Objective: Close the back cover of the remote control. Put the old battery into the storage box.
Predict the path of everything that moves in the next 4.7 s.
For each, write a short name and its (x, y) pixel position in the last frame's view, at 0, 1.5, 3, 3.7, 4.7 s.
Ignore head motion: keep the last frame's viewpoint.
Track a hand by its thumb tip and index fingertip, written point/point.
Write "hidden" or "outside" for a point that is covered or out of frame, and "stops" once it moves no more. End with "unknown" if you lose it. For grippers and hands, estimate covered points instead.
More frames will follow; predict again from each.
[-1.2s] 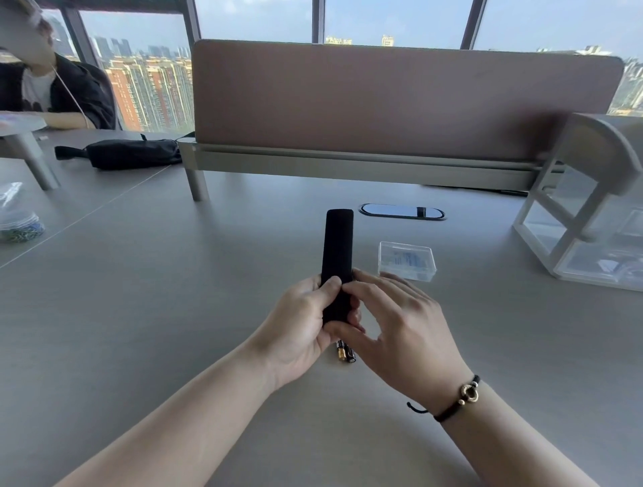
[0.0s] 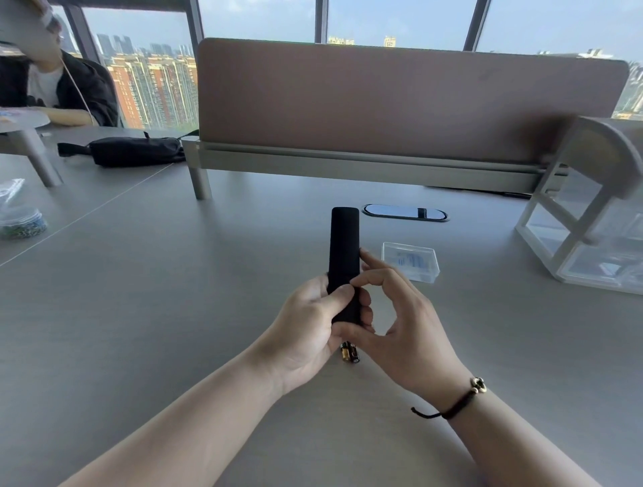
black remote control: (345, 265) (294, 287) (281, 286) stops
pair of black and gold batteries: (350, 351) (350, 351) hidden (344, 314) (332, 303)
small clear plastic storage box: (410, 262) (410, 262) (410, 262) (410, 262) (401, 297)
left hand: (353, 286)/(368, 285) (305, 285)/(274, 260) (348, 321)/(365, 306) (353, 276)/(364, 301) (370, 289)/(359, 284)
right hand: (332, 331)/(350, 285) (330, 336)/(349, 307) (358, 317)/(359, 316) (357, 289)/(360, 275) (396, 310)/(388, 289)

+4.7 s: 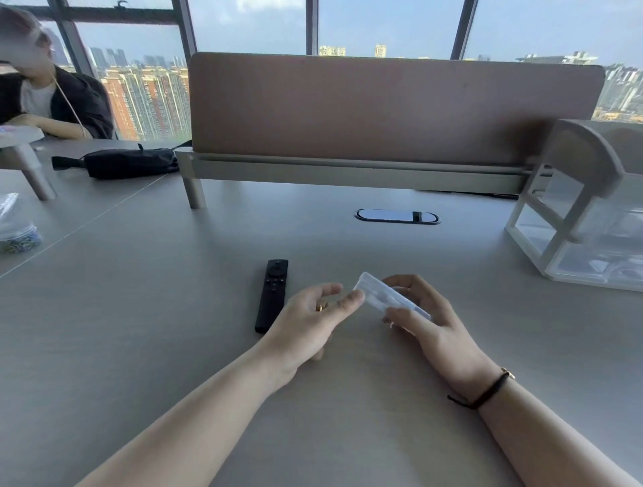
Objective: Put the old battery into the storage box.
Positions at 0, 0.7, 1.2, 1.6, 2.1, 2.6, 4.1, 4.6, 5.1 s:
pair of black and gold batteries: (321, 307) (325, 315) (329, 321) (316, 318) (357, 334) (359, 330) (339, 303) stops
small clear plastic storage box: (391, 299) (369, 305) (387, 314) (385, 320) (366, 330) (372, 325) (366, 310) (367, 312) (365, 316)
left hand: (361, 292)/(351, 288) (365, 305)/(344, 312) (382, 345)/(377, 298) (345, 298)/(339, 287) (357, 304)/(372, 294) (322, 275)/(328, 275) (354, 313)/(344, 295) (357, 322)/(347, 296) (350, 310)/(341, 286)
right hand: (387, 312)/(379, 292) (371, 298)/(355, 303) (410, 264)/(391, 293) (403, 274)/(401, 302) (379, 283)/(379, 310) (391, 277)/(385, 304) (373, 303)/(373, 288) (365, 314)/(371, 293) (350, 342)/(357, 293)

